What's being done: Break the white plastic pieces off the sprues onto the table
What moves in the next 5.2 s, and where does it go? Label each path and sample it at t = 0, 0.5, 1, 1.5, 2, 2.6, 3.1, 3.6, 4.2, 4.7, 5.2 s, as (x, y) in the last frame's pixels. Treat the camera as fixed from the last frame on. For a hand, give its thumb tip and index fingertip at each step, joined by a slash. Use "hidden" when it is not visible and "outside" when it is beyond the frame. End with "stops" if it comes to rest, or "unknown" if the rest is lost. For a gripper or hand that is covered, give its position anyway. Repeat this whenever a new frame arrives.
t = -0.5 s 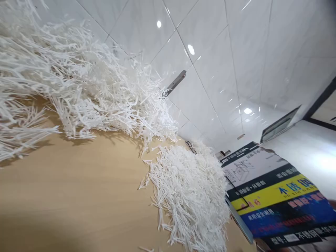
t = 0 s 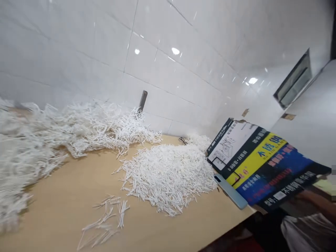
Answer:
branched white plastic sprue: hidden outside outside outside outside outside outside (98, 230) outside (93, 245) outside

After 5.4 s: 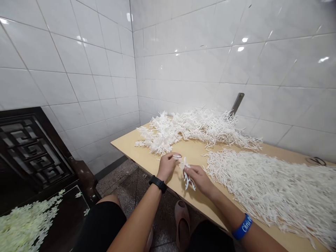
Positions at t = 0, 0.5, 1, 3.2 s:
left hand: (179, 154)/(181, 157) (181, 153)/(186, 160) (181, 156)/(183, 154) (196, 172)/(189, 162)
right hand: (183, 169)/(187, 182) (183, 166)/(186, 178) (187, 165)/(188, 176) outside

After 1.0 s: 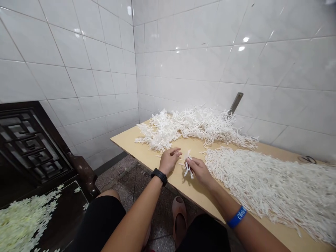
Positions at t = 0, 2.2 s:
left hand: (180, 153)/(182, 151) (194, 168)/(188, 159)
right hand: (186, 160)/(187, 171) outside

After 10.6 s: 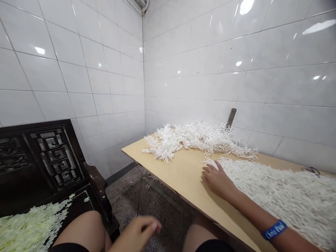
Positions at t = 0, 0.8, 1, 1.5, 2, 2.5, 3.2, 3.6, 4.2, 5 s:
white plastic sprue with pieces: hidden (172, 152) (172, 153) (174, 156) (170, 159) (168, 166) (165, 163) (170, 165) (168, 167) (166, 166)
left hand: (158, 209)/(162, 218) (168, 155)/(166, 161) (171, 156)/(169, 163) (173, 161)/(173, 167) (165, 153)/(166, 156) (168, 154)/(167, 158) (164, 151)/(167, 152) (169, 154)/(171, 154) (170, 156)/(170, 158) (173, 143)/(175, 144)
right hand: (200, 175)/(199, 178) (175, 161)/(175, 164) (173, 159)/(175, 160) (179, 155)/(179, 158) (188, 151)/(186, 157) (192, 151)/(190, 153) (175, 161)/(172, 160) (173, 159)/(171, 162) (171, 165)/(170, 163) (169, 169)/(168, 171)

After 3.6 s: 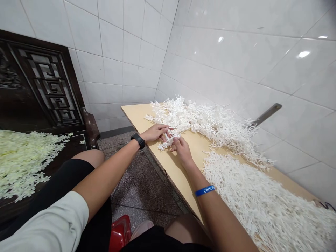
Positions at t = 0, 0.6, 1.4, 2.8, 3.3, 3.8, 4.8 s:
white plastic sprue with pieces: (167, 141) (165, 143) (163, 142) (180, 140) (184, 145) (170, 146) (181, 150)
left hand: (171, 130)/(174, 131) (171, 132)/(171, 135) (181, 118)/(183, 121) unknown
right hand: (174, 137)/(170, 139) (169, 142)/(168, 139) (165, 146)/(164, 148) (182, 137)/(177, 141) (189, 138)/(183, 144) (176, 139)/(170, 145) (189, 148)/(185, 161)

